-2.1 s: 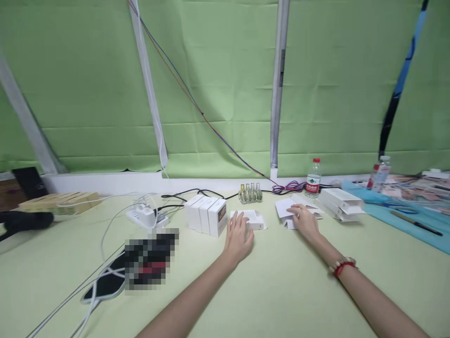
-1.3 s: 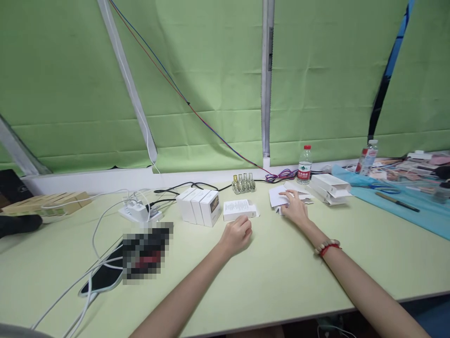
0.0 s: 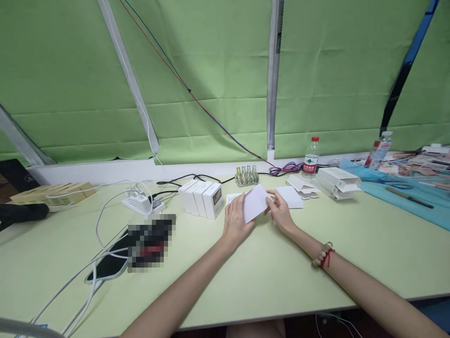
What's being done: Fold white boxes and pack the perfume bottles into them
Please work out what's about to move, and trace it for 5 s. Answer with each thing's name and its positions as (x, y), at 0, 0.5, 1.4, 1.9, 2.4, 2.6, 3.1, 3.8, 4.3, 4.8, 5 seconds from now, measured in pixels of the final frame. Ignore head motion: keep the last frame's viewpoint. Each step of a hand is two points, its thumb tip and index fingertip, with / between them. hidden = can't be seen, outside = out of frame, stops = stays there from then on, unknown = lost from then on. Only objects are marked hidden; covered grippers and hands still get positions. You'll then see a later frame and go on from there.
white printed perfume box: (233, 199) (233, 199) (233, 199) (233, 199) (233, 199) (233, 199) (259, 212) (261, 213) (245, 203) (245, 204) (250, 200)
white cardboard box insert: (255, 203) (253, 204) (252, 204) (259, 207) (273, 197) (284, 193) (275, 195) (278, 193) (283, 189) (282, 190) (279, 180)
left hand: (251, 218)/(246, 194) (249, 219)/(245, 195) (256, 217)/(239, 193) (259, 225)/(247, 194) (258, 223)/(248, 196) (249, 216)/(244, 200) (251, 214)/(251, 218) (255, 218)/(248, 204) (241, 202)/(226, 193) (247, 205)/(226, 192) (250, 209)/(232, 192)
right hand: (265, 198)/(264, 193) (259, 202)/(256, 203) (257, 202)/(262, 188) (252, 216)/(249, 201) (268, 194)/(268, 193) (278, 187)/(281, 186) (276, 192)/(280, 190) (287, 190)/(282, 196) (284, 183)/(286, 192) (286, 183)/(285, 191) (283, 180)/(281, 185)

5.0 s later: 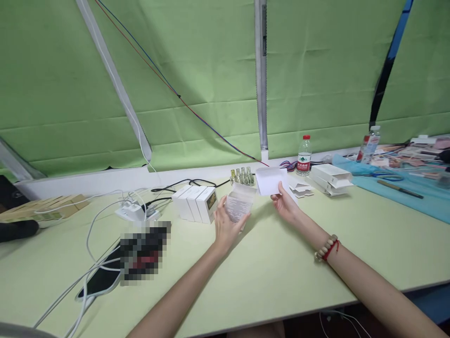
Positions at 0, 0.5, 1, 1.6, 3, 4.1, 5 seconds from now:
white cardboard box insert: (272, 181) (258, 187) (260, 194) (257, 194) (259, 195) (262, 196) (247, 198)
left hand: (245, 212)/(226, 196) (243, 214)/(241, 199) (247, 215)/(240, 204) (246, 215)/(244, 203) (245, 215)/(242, 205) (248, 216)/(248, 204) (239, 212)/(235, 198)
right hand: (276, 181)/(275, 186) (265, 187)/(264, 187) (272, 194)/(271, 190) (265, 194)/(275, 179) (259, 198)/(258, 195) (253, 207)/(267, 187) (253, 207)/(249, 196)

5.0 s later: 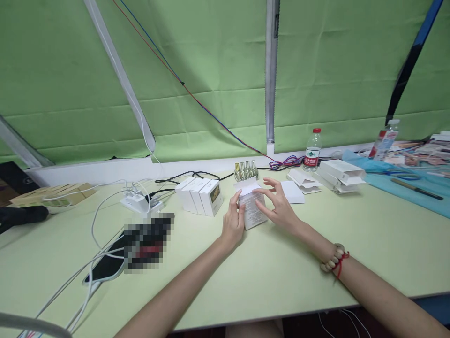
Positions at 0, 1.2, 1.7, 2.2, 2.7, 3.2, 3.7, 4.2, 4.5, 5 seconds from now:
white printed perfume box: (252, 208) (255, 213) (255, 212) (255, 208) (254, 208) (240, 211) (243, 211) (243, 207) (245, 207) (251, 205)
left hand: (242, 206)/(239, 192) (247, 208)/(247, 198) (244, 208)/(246, 201) (244, 208)/(244, 204) (243, 207)/(245, 204) (239, 198)/(236, 197) (238, 195)/(247, 200) (243, 200)/(236, 192) (249, 206)/(229, 188) (247, 207)/(246, 198)
right hand: (258, 201)/(254, 190) (255, 204)/(256, 188) (255, 205)/(258, 200) (259, 202)/(264, 195) (258, 201)/(264, 181) (253, 216)/(248, 194) (245, 233)/(243, 198) (246, 230)/(242, 200) (253, 211)/(256, 186) (259, 201)/(253, 196)

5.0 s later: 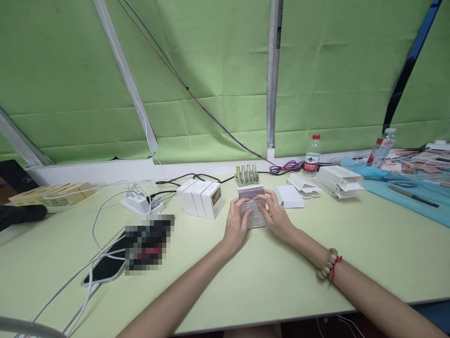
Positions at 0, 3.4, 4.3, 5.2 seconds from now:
white printed perfume box: (252, 208) (267, 243) (265, 226) (269, 235)
left hand: (248, 210)/(247, 201) (250, 224)/(254, 231) (250, 225)/(251, 236) (252, 228)/(254, 234)
right hand: (260, 205)/(255, 200) (253, 209)/(252, 208) (236, 186)/(232, 180) (240, 190)/(238, 186)

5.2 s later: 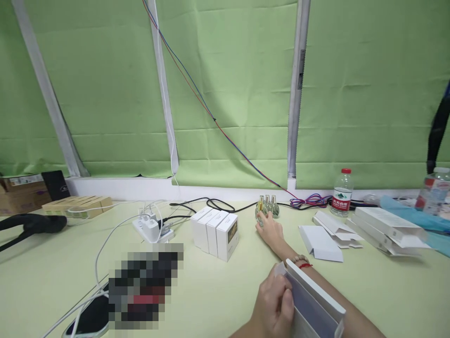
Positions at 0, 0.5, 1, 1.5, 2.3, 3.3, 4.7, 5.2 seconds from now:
white printed perfume box: (313, 308) (311, 314) (274, 267) (275, 259) (287, 269) (293, 273) stops
glass perfume bottle with gold top: (261, 214) (271, 233) (295, 250) (299, 252) hidden (333, 277) hidden hidden
left hand: (287, 291)/(288, 300) (286, 287)/(289, 297) (263, 253)/(267, 253) (270, 257)/(269, 248) (281, 265)/(275, 257) (286, 271)/(281, 264) (287, 273)/(281, 263) (285, 268)/(287, 254)
right hand: (260, 223)/(258, 217) (277, 241)/(276, 237) (289, 246)/(290, 225) (287, 246)/(282, 231) (312, 265)/(312, 250) (294, 254)/(288, 241) (296, 251)/(305, 268) (296, 249)/(292, 249)

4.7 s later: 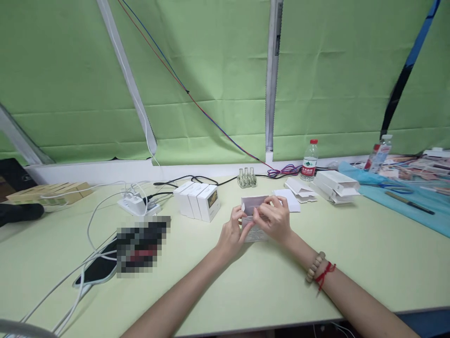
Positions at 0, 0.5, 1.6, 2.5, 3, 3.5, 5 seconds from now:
left hand: (250, 223)/(246, 217) (249, 220)/(251, 211) (242, 215)/(242, 201) (242, 217)/(249, 208) (240, 216)/(250, 211) (239, 217)/(248, 211) (240, 221)/(248, 210)
right hand: (256, 207)/(262, 217) (257, 205)/(255, 206) (266, 205)/(255, 203) (263, 206)/(255, 199) (261, 205)/(268, 187) (258, 210)/(254, 208) (260, 212)/(251, 209)

